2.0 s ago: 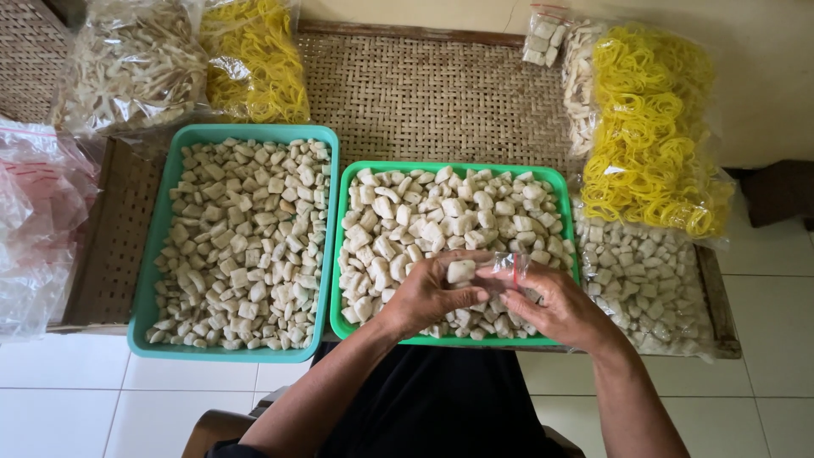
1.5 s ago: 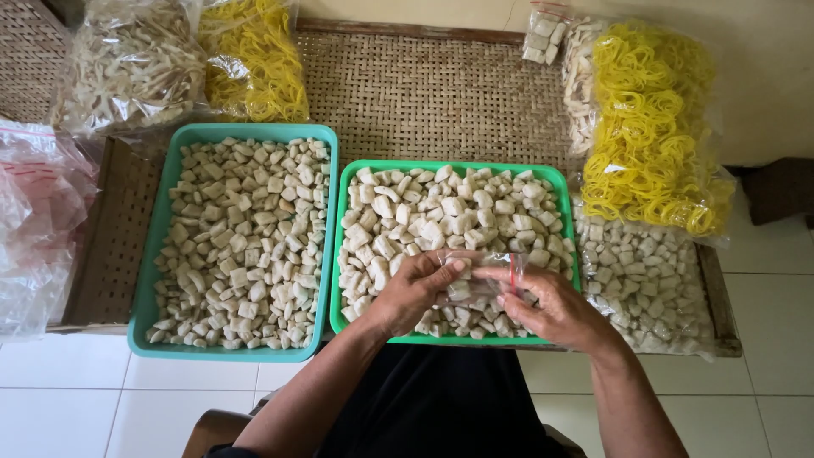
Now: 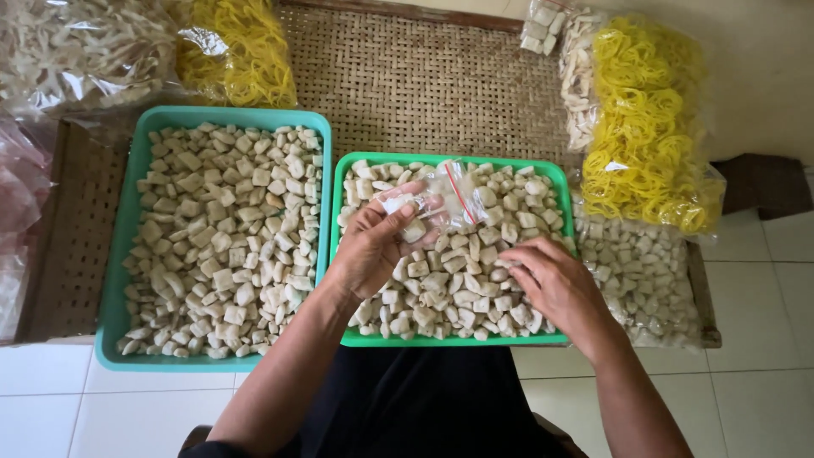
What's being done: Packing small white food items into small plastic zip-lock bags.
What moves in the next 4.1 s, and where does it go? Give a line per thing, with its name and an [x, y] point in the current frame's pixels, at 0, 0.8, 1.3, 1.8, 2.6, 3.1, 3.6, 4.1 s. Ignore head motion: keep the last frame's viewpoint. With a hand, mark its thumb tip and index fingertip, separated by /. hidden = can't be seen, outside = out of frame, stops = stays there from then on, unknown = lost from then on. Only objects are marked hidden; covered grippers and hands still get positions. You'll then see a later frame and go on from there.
small clear zip-lock bag: [432, 206] [451, 221] [458, 234] [454, 236] [456, 242] [458, 246] [456, 247] [417, 198]
square white food piece: [398, 205] [414, 219] [425, 228] [427, 228] [428, 232] [432, 235] [429, 234] [381, 192]
square white food piece: [505, 262] [501, 216] [500, 228] [481, 234] [467, 248] [461, 255] [454, 254] [416, 208]
left hand: [413, 206]/[423, 183] [431, 225]/[441, 201] [442, 235]/[454, 211] [444, 236]/[454, 214] [446, 239]/[456, 218] [450, 242]/[461, 222] [443, 242]/[454, 221] [394, 197]/[403, 173]
right hand: [513, 271]/[502, 257] [508, 229]/[506, 209] [510, 236]/[516, 219] [498, 257]/[491, 222] [501, 256]/[491, 248] [500, 265]/[488, 259] [492, 273]/[483, 266] [413, 282]/[398, 271]

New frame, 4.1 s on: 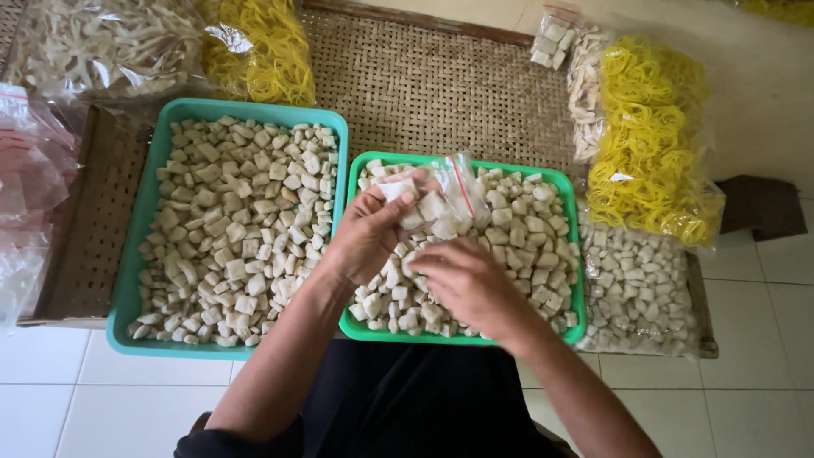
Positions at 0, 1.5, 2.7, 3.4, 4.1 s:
small clear zip-lock bag: [432, 197] [445, 227] [469, 263] [475, 269] [475, 269]
square white food piece: [398, 190] [416, 212] [443, 244] [449, 257] [447, 259]
square white food piece: [431, 206] [444, 236] [464, 269] [470, 281] [471, 282]
long white food piece: hidden [524, 226] [488, 258] [483, 261] [480, 257]
left hand: [411, 194]/[420, 173] [429, 220]/[440, 201] [456, 254]/[469, 233] [466, 278]/[478, 246] [460, 280]/[470, 251]
right hand: [425, 279]/[410, 267] [539, 249]/[541, 227] [508, 270]/[507, 228] [506, 259]/[506, 243] [508, 264]/[506, 235]

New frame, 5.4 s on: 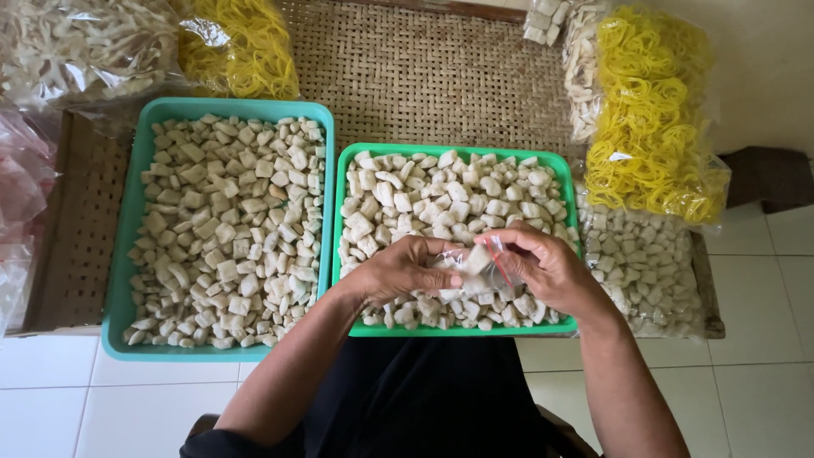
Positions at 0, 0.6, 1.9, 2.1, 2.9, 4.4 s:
small clear zip-lock bag: [476, 267] [445, 212] [469, 246] [469, 245] [474, 241] [490, 228]
long white food piece: [477, 260] [429, 197] hidden hidden hidden hidden
left hand: [464, 284]/[471, 265] [438, 219]/[440, 216] [472, 270]/[473, 257] [472, 265]/[472, 254] [478, 257]/[478, 244] [512, 209]/[506, 205]
right hand: [497, 260]/[481, 242] [505, 277]/[496, 266] [500, 241]/[487, 236] [495, 240]/[486, 237] [499, 241]/[498, 235] [505, 215]/[506, 201]

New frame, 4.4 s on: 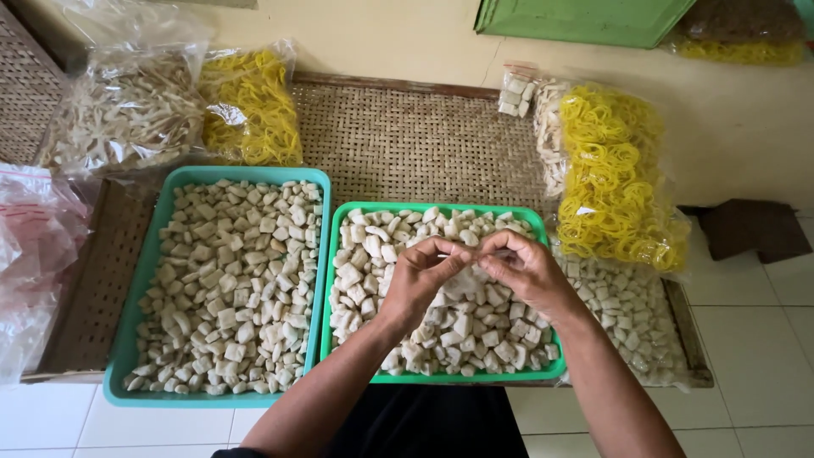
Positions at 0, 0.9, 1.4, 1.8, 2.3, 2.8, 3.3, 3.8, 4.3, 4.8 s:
small clear zip-lock bag: [463, 274] [518, 164] [526, 107] [520, 105] [516, 95] stops
left hand: [478, 256]/[474, 252] [417, 228]/[423, 224] [401, 218]/[411, 216] [404, 212]/[415, 211] [402, 212]/[415, 210] [399, 216]/[411, 210] [365, 244]/[373, 235] outside outside outside
right hand: [479, 262]/[480, 250] [544, 152]/[543, 147] [546, 94]/[546, 92] [544, 89]/[541, 78] [532, 133]/[507, 119] [520, 126]/[507, 118] [538, 228]/[520, 214] [594, 298]/[579, 287] [601, 316]/[585, 294] [611, 321]/[594, 299]

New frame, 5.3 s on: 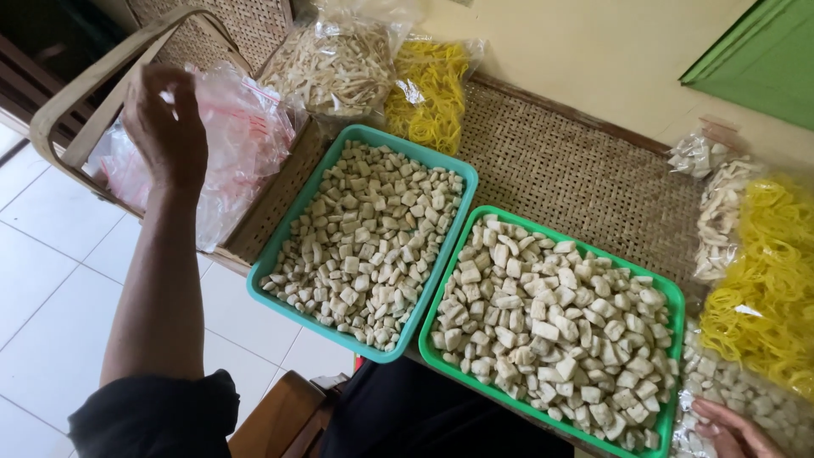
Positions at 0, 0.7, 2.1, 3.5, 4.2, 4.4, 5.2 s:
small clear zip-lock bag: [168, 97] [546, 268] [569, 340] [620, 315] [618, 349] [635, 345] [596, 312]
left hand: [179, 78]/[186, 83] [522, 260]/[529, 258] [568, 350]/[569, 345] [623, 313]/[617, 302] [611, 352]/[622, 349] [619, 343]/[629, 348] [589, 309]/[590, 310]
right hand: [716, 438]/[699, 403] [661, 391]/[655, 354] [585, 382]/[586, 351] [647, 355]/[637, 343] [642, 358]/[624, 352] [664, 358]/[650, 330] [614, 413]/[615, 393]

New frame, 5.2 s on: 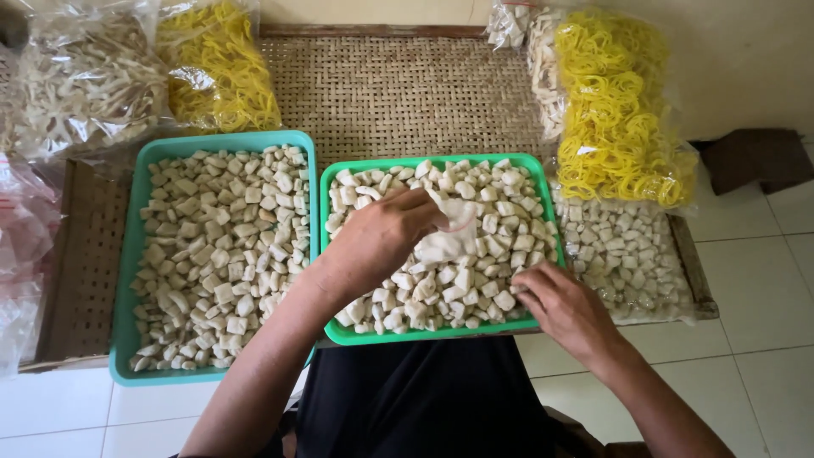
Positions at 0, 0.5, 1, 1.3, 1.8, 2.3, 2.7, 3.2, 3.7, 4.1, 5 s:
small clear zip-lock bag: [448, 229] [475, 251] [466, 269] [470, 236] [475, 251] [461, 259] [453, 242] [392, 189] [413, 218] [431, 240] [448, 256]
small white food piece: [519, 286] [495, 223] [464, 278] [456, 252] [452, 269] [444, 277] [438, 257] hidden hidden hidden hidden
small white food piece: hidden hidden hidden hidden hidden hidden hidden hidden [479, 221] [485, 233] [472, 245]
left hand: [440, 229]/[442, 229] [463, 247]/[469, 249] [470, 245]/[480, 246] [425, 229]/[419, 184] [442, 246]/[462, 250] [437, 245]/[455, 264] [435, 235]/[442, 227] [374, 206]/[361, 178] [391, 232]/[387, 198] [411, 250]/[412, 213] [430, 265]/[437, 229]
right hand: [523, 297]/[516, 280] [510, 233]/[510, 214] [476, 274]/[483, 262] [494, 249]/[483, 243] [481, 274]/[464, 255] [482, 267]/[474, 272] [481, 247]/[452, 244] [464, 246]/[444, 223] [483, 238]/[473, 218] [497, 246]/[483, 220] [478, 266]/[464, 224]

